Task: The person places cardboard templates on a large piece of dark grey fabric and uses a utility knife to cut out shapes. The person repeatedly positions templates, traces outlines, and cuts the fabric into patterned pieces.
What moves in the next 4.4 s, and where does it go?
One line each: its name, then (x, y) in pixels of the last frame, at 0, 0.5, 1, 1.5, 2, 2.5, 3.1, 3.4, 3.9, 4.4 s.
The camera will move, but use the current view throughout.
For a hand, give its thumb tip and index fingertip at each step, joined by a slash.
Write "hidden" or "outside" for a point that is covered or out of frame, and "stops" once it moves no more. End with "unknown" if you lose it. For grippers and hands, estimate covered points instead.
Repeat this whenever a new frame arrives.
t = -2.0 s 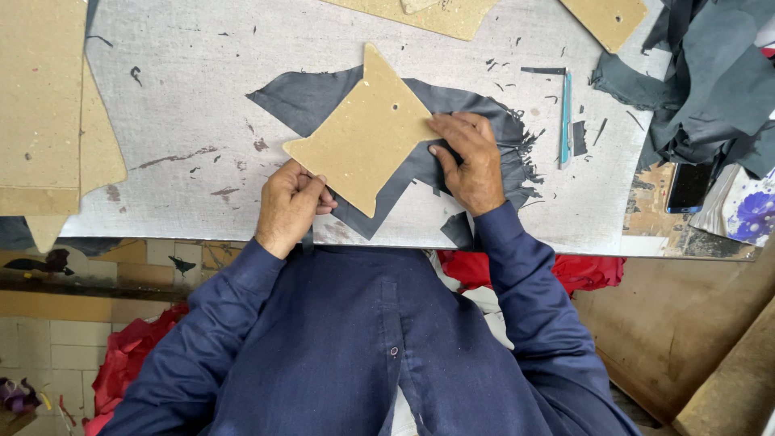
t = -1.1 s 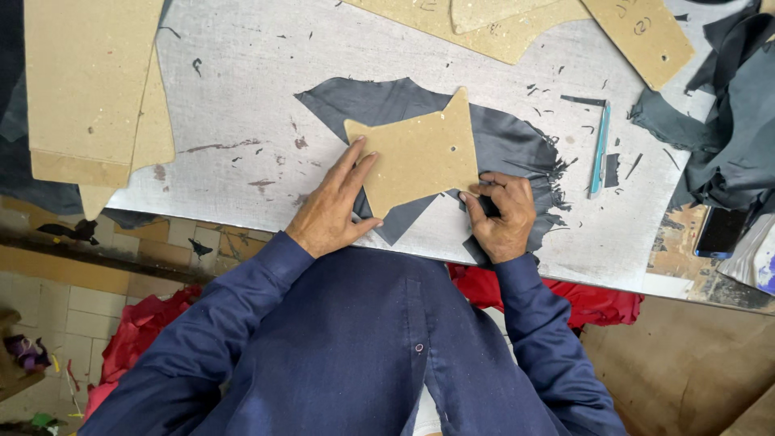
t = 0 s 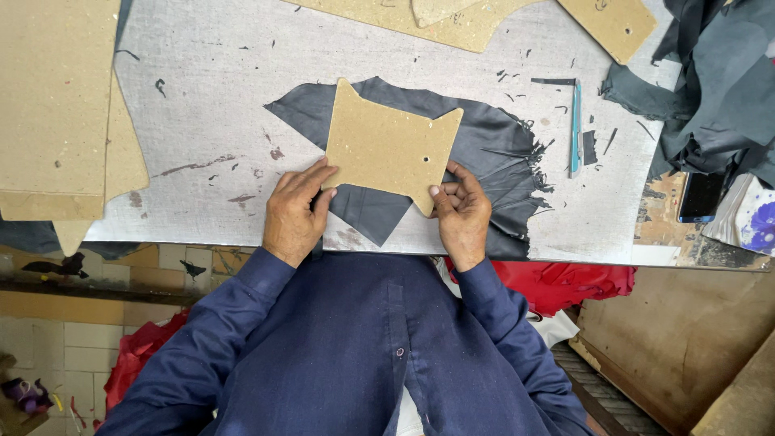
cardboard template with pointed corners: (390, 145) (402, 142) (385, 156) (376, 152) (376, 147) (379, 138) (382, 137) (378, 136) (379, 141) (328, 131)
left hand: (332, 191)/(333, 167) (355, 217)/(341, 176) (332, 206)/(329, 185) (327, 208)/(326, 188) (346, 214)/(336, 193) (370, 217)/(354, 196) (367, 217)/(361, 198) (366, 215)/(361, 198) (375, 209)/(340, 167) (316, 150)/(306, 128)
right hand: (432, 189)/(445, 165) (466, 125)/(460, 108) (433, 118)/(433, 108) (445, 136)/(422, 118) (429, 115)/(416, 97) (420, 87)/(412, 70) (413, 95)/(408, 36) (402, 92)/(396, 31) (407, 94)/(396, 47) outside

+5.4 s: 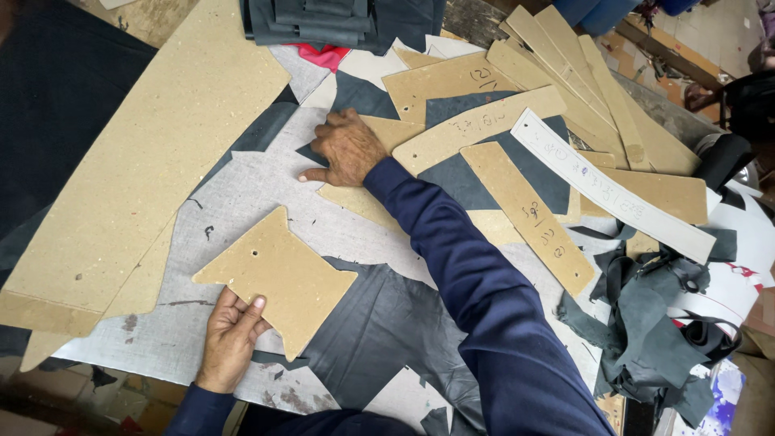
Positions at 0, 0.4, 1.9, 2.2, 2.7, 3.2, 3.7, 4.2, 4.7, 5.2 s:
cardboard template with pointed corners: (279, 279) (279, 277) (282, 274) (271, 212) (292, 226) stops
white zigzag bat-shaped template: hidden hidden hidden (362, 88) (387, 183) (413, 280) (399, 347) (403, 326) stops
white curved bat-shaped template: hidden hidden hidden (434, 84) (452, 132) (471, 184) (494, 246) stops
left hand: (259, 299)/(261, 275) (258, 300)/(259, 274) (258, 297)/(261, 271) (252, 244)/(243, 223) (269, 240)/(245, 228) (353, 343)/(362, 312) (317, 325)/(337, 314) (309, 282)/(305, 266) (303, 289)/(299, 247) (299, 298)/(298, 262)
right hand: (301, 185)/(328, 157) (326, 111)/(337, 95) unknown

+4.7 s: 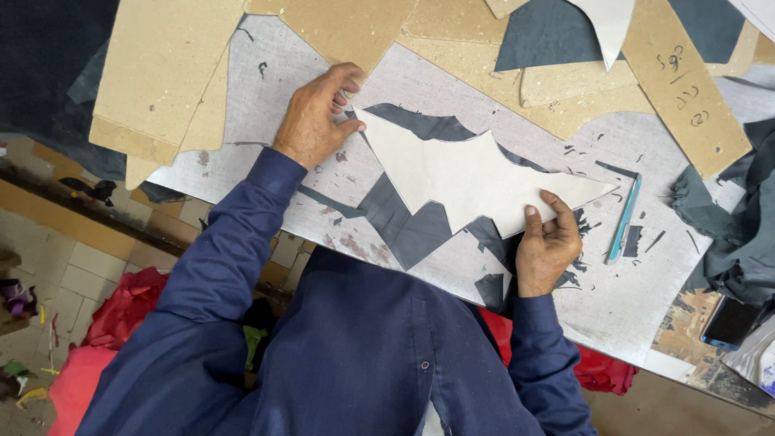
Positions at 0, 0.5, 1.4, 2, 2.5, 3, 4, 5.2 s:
large dark grey leather piece: (409, 220) (409, 220) (409, 220) (409, 220) (409, 220) (409, 220) (409, 220) (465, 197)
white zigzag bat-shaped template: (466, 178) (468, 178) (470, 179) (406, 39) (398, 69) (379, 162) outside (358, 9)
white curved bat-shaped template: (608, 22) (608, 22) (608, 22) outside outside (396, 15) outside (398, 0)
left hand: (363, 127)/(359, 74) (359, 135)/(357, 90) (383, 144)/(382, 98) (398, 118)/(389, 71) (385, 102)/(383, 87) (394, 101)/(370, 45) outside unknown
right hand: (529, 209)/(546, 194) (527, 208)/(543, 192) (535, 209)/(545, 194) (595, 15)/outside (504, 104)/(504, 85) (483, 168)/(485, 162) (569, 121)/(576, 113) (552, 265)/(592, 273)

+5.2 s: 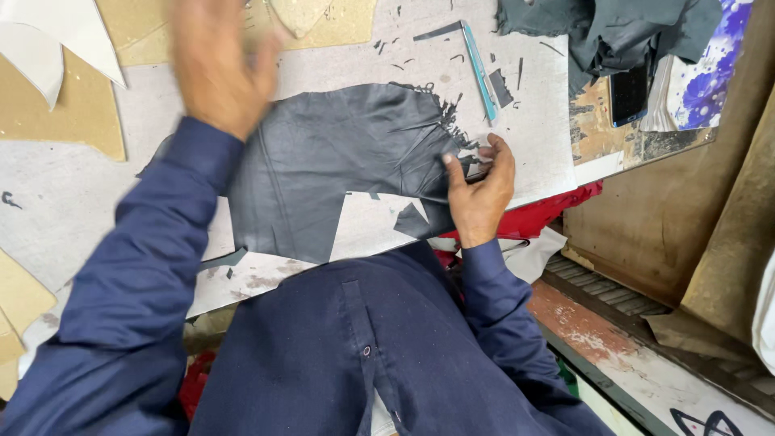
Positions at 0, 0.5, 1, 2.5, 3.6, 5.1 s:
large dark grey leather piece: (327, 157) (332, 153) (324, 164) (306, 188) (284, 173) (292, 169)
right hand: (448, 157)/(485, 140) (476, 168)/(483, 180) (462, 172)/(473, 178) (454, 122)/(466, 110) (270, 238)/(249, 141) (292, 204)/(299, 110)

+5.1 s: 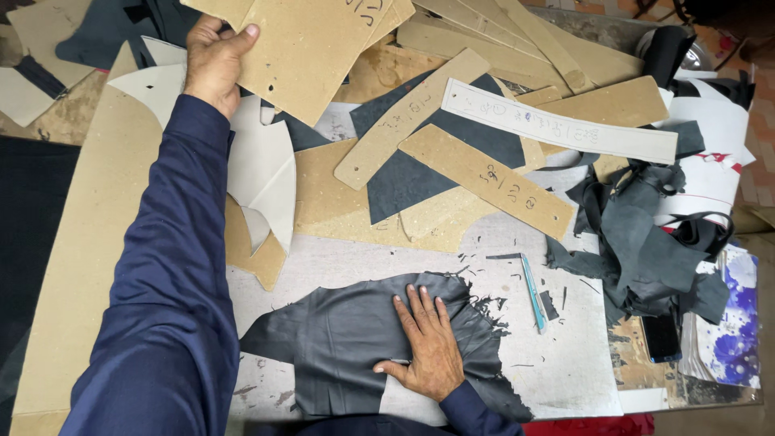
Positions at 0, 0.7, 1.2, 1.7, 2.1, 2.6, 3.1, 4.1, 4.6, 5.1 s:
wide tapered cardboard template: (309, 48) (335, 56) (324, 139) (312, 233) (357, 324) (315, 187) stops
second wide cardboard template: (394, 18) (275, 60) hidden hidden hidden hidden (371, 121) stops
left hand: (262, 13)/outside (310, 34)/(261, 30) unknown
right hand: (371, 371)/(398, 298) (371, 371)/(396, 303) (392, 349)/(414, 311) (476, 349)/(507, 330) (487, 359)/(496, 333) (487, 357)/(496, 332) (498, 348)/(508, 357) (482, 416)/(514, 376) (488, 435)/(490, 414) outside

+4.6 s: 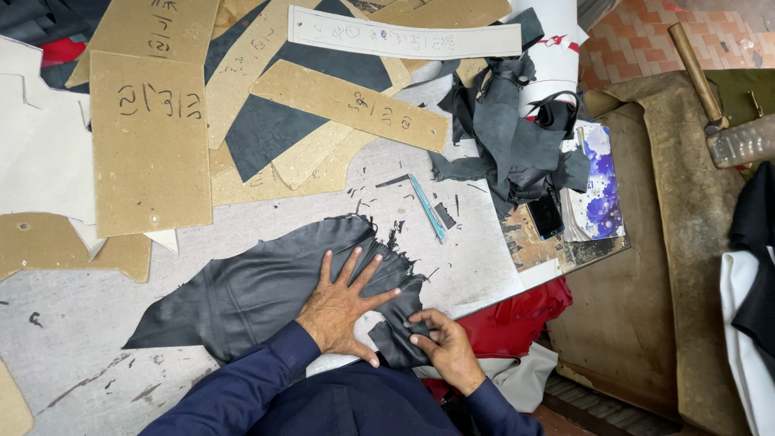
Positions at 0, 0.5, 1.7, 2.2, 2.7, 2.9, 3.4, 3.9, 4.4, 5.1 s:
large dark grey leather piece: (285, 288) (286, 286) (268, 289) (286, 284) (295, 286) (294, 322) stops
long cardboard strip template: (351, 105) (351, 105) (351, 105) (351, 105) (380, 112) (392, 119) (306, 204) (284, 292) (289, 292) (291, 288)
light blue utility knife: (427, 208) (427, 208) (427, 208) (427, 208) (427, 208) (427, 208) (427, 208) (427, 208) (414, 210) (440, 222)
ragged grey leather scrap strip: (458, 167) (458, 167) (458, 167) (458, 167) (450, 178) (446, 183) (433, 200) (413, 221) (444, 202) (442, 198)
left hand: (374, 373)/(397, 294) (374, 377)/(403, 301) (387, 340)/(391, 288) (352, 353)/(356, 296) (232, 338)/(183, 298) (251, 362)/(185, 299) (223, 388)/(147, 317) (177, 363)/(171, 340) (187, 358)/(172, 337) (189, 346)/(171, 331)
right hand: (410, 338)/(408, 320) (429, 356)/(428, 347) outside (429, 381)/(436, 364) (394, 168)/(406, 119) (403, 159)/(406, 117) (359, 287)/(340, 243) (350, 316)/(330, 289) (417, 222)/(416, 217) (370, 308)/(374, 284)

